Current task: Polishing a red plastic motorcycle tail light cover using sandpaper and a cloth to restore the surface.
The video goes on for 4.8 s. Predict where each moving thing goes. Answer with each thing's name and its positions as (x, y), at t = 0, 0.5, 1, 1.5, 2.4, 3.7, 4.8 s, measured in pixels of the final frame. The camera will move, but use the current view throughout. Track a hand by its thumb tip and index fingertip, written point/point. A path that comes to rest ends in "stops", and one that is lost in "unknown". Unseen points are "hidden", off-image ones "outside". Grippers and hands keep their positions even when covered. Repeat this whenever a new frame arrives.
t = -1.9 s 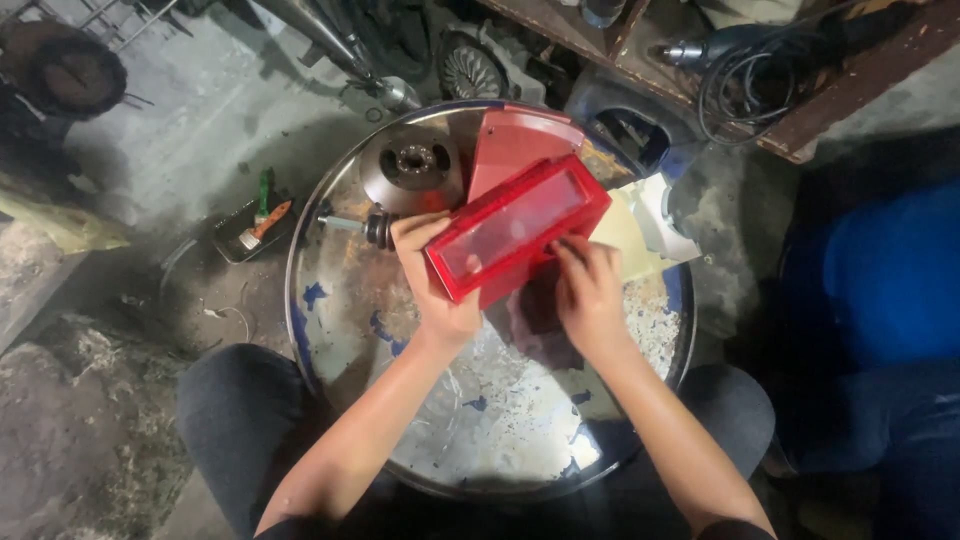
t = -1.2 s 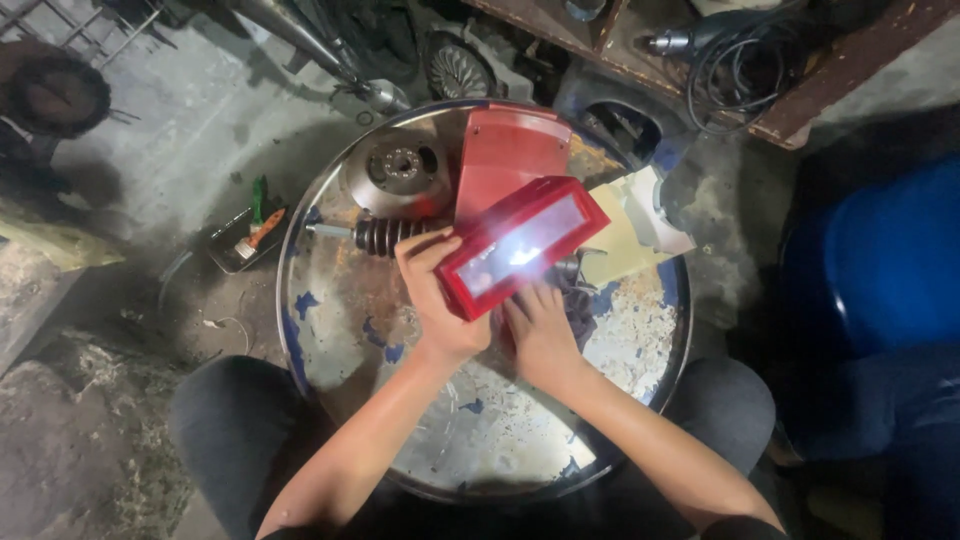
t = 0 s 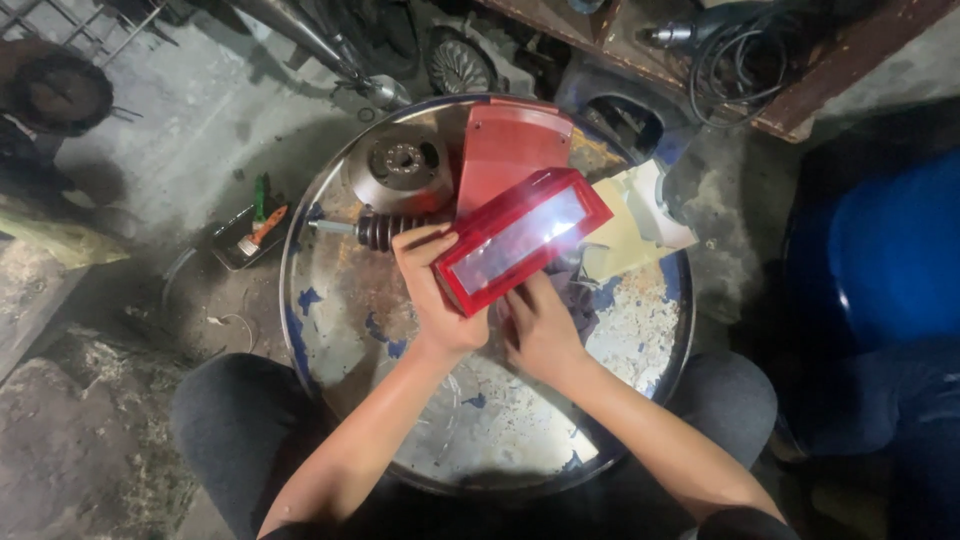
red plastic tail light cover: (522, 241) (524, 238) (516, 231) (523, 236) (519, 224) (524, 199) (515, 199)
dark purple cloth: (571, 305) (565, 311) (564, 310) (525, 319) (536, 301) (540, 296) (522, 297)
left hand: (498, 277)/(455, 241) (501, 274)/(456, 236) (482, 273)/(445, 227) (488, 274)/(453, 230) (487, 260)/(450, 220) (489, 224)/(455, 192) (480, 231)/(442, 201)
right hand: (501, 324)/(501, 280) (485, 328)/(480, 310) (493, 321)/(479, 300) (526, 311)/(510, 284) (518, 298)/(501, 275) (561, 249)/(559, 223) (542, 274)/(528, 249)

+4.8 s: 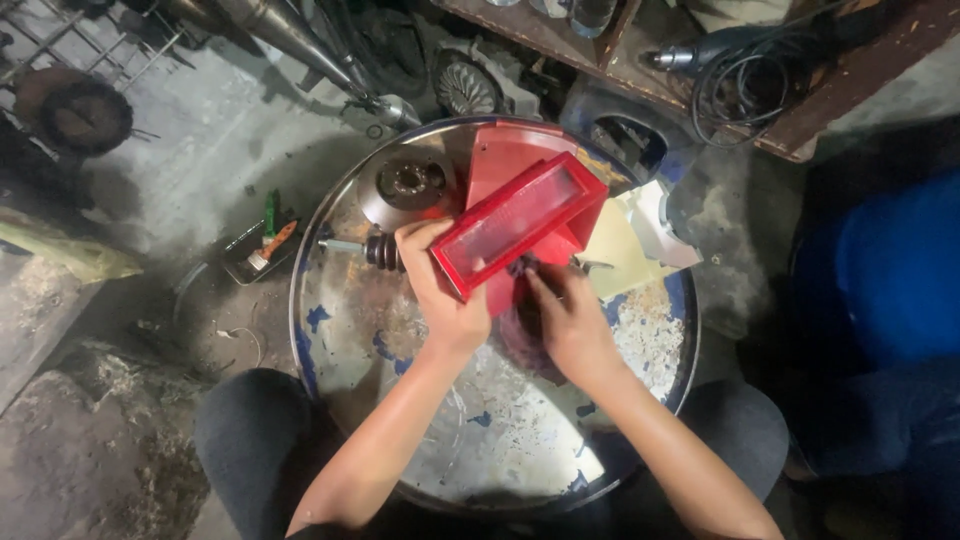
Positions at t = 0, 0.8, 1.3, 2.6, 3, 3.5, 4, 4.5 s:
red plastic tail light cover: (519, 228) (555, 256) (559, 259) (558, 266) (542, 261) (545, 255) (561, 267) (569, 270)
dark purple cloth: (526, 318) (532, 336) (534, 338) (538, 342) (523, 334) (521, 328) (530, 342) (580, 324)
left hand: (485, 260)/(449, 230) (520, 280)/(495, 246) (523, 285)/(500, 250) (517, 286)/(494, 252) (502, 275)/(480, 241) (497, 272)/(479, 238) (519, 284)/(496, 248) (530, 289)/(507, 250)
right hand: (546, 295)/(532, 271) (532, 325)/(530, 303) (517, 325)/(522, 298) (542, 310)/(545, 294) (515, 322)/(509, 300) (514, 319)/(512, 311) (512, 334)/(511, 315) (511, 336)/(508, 317)

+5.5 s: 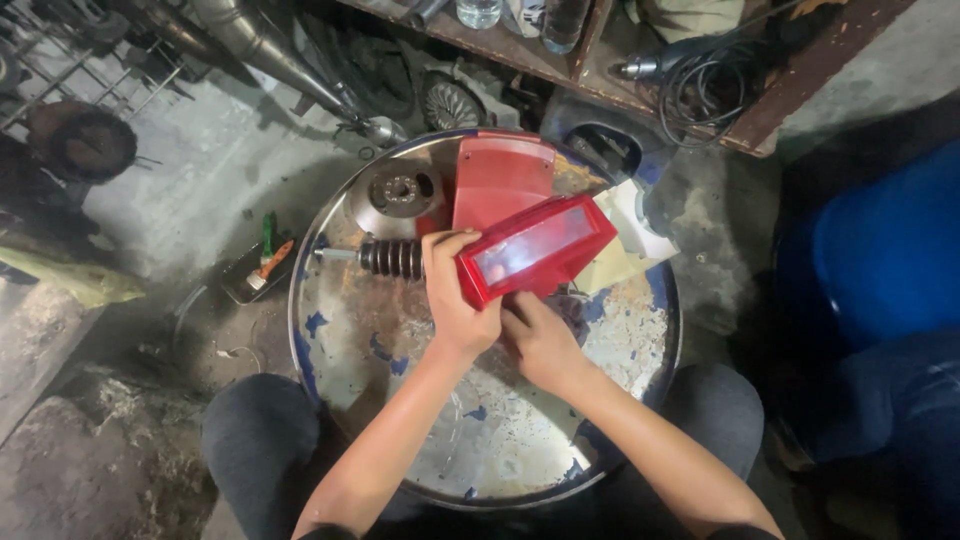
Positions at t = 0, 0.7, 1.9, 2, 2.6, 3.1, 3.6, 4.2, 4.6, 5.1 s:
red plastic tail light cover: (535, 251) (490, 236) (451, 245) (466, 255) (486, 290) (483, 285) (465, 273) (477, 270) (497, 265) (500, 271)
dark purple cloth: (562, 316) (525, 321) (561, 273) (543, 276) (560, 268) (557, 290) (544, 294) (548, 290) (547, 307) (541, 303)
left hand: (507, 272)/(478, 240) (455, 236)/(423, 205) (402, 208)/(412, 207) (420, 214)/(428, 213) (458, 236)/(462, 237) (450, 238)/(442, 232) (417, 233)/(415, 230) (432, 225)/(415, 215) (471, 275)/(457, 225) (474, 288)/(466, 232)
right hand: (501, 325)/(497, 316) (538, 288)/(527, 266) (604, 241)/(587, 229) (570, 265)/(548, 254) (580, 255)/(574, 252) (569, 273)/(562, 270) (540, 296)/(535, 290) (559, 267)/(556, 265) (553, 258)/(541, 251) (552, 276)/(536, 266)

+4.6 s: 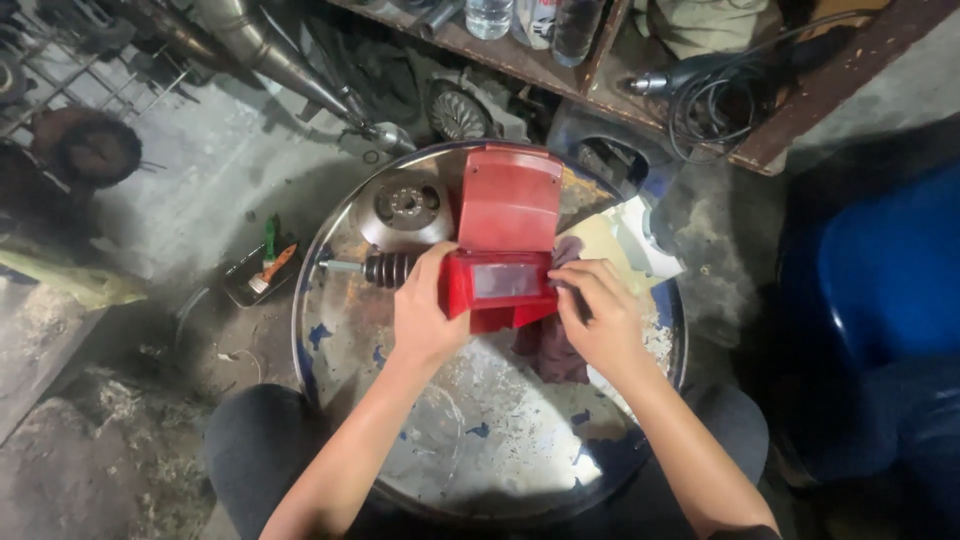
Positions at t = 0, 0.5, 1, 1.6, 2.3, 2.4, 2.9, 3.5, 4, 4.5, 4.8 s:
red plastic tail light cover: (502, 288) (506, 294) (506, 305) (492, 291) (538, 282) (536, 285) (521, 285) (511, 280) (510, 280) (498, 274) (492, 275)
dark purple cloth: (554, 333) (548, 331) (542, 333) (568, 317) (581, 329) (567, 335) (537, 302) (556, 316) (561, 331) (558, 331) (573, 326)
left hand: (476, 298)/(462, 247) (479, 311)/(471, 256) (490, 317)/(487, 266) (445, 289)/(434, 252) (517, 324)/(479, 277) (511, 322)/(477, 275) (493, 309)/(462, 272) (489, 307)/(455, 271) (488, 308)/(454, 275) (471, 306)/(435, 267) (466, 308)/(428, 266)
right hand: (559, 283)/(547, 276) (559, 303)/(543, 293) (535, 328)/(513, 310) (584, 286)/(574, 283) (496, 308)/(487, 281) (488, 338)/(471, 318) (523, 360)/(524, 272) (509, 340)/(500, 280) (484, 367)/(471, 311) (481, 373)/(472, 337) (506, 348)/(500, 301)

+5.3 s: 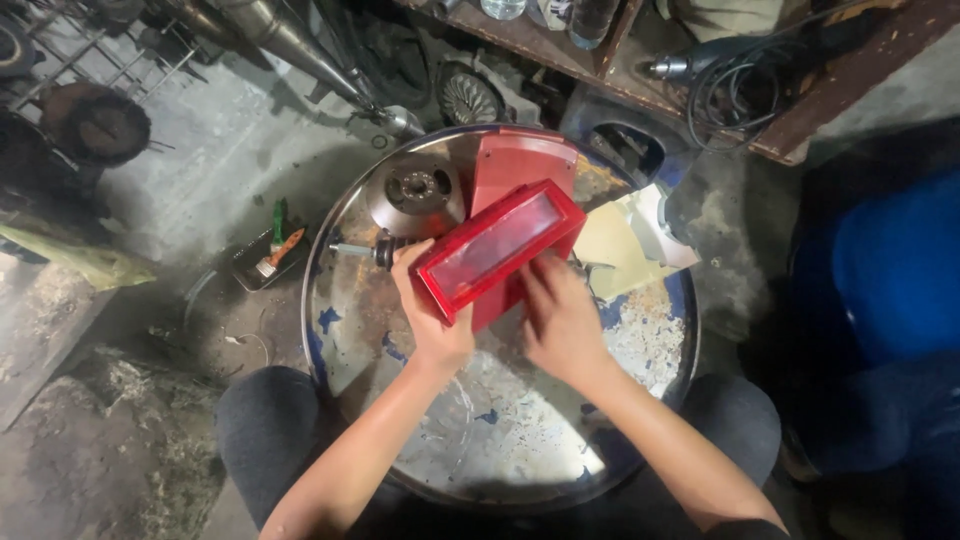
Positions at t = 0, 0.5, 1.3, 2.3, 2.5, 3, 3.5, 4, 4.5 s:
dark purple cloth: (555, 293) (534, 273) (558, 315) (562, 316) (536, 311) (532, 303) (536, 304) (531, 302) (525, 304)
right hand: (530, 316)/(522, 264) (526, 322)/(517, 267) (495, 350)/(479, 320) (506, 350)/(492, 312) (542, 306)/(534, 267) (541, 301)/(534, 269) (544, 302)/(534, 267) (539, 312)/(531, 272) (531, 309)/(528, 276)

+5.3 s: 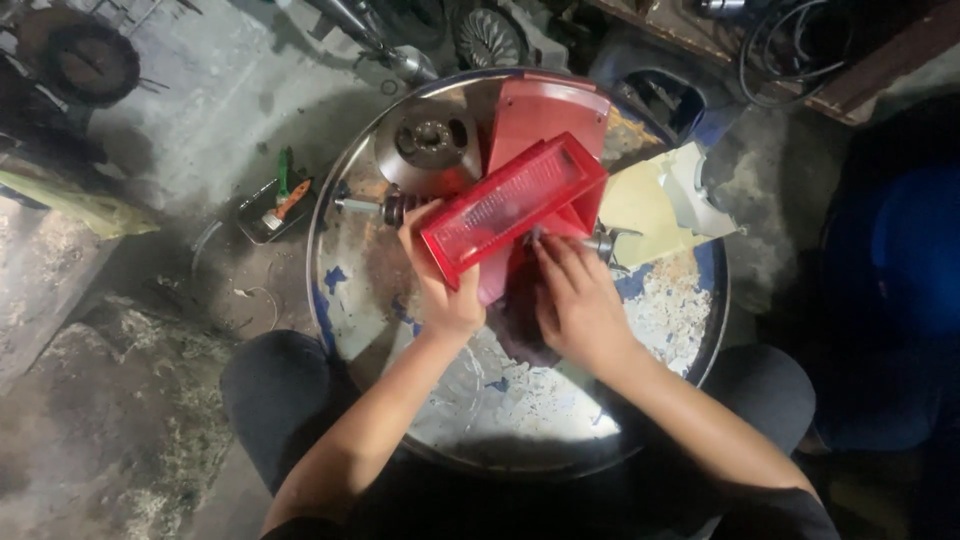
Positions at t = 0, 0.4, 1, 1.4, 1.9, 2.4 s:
dark purple cloth: (525, 316) (575, 302) (582, 298) (583, 297) (580, 297) (531, 319)
right hand: (538, 284)/(531, 244) (514, 317)/(501, 289) (516, 322)/(498, 289) (518, 322)/(495, 290) (526, 309)/(504, 281) (544, 281)/(527, 248)

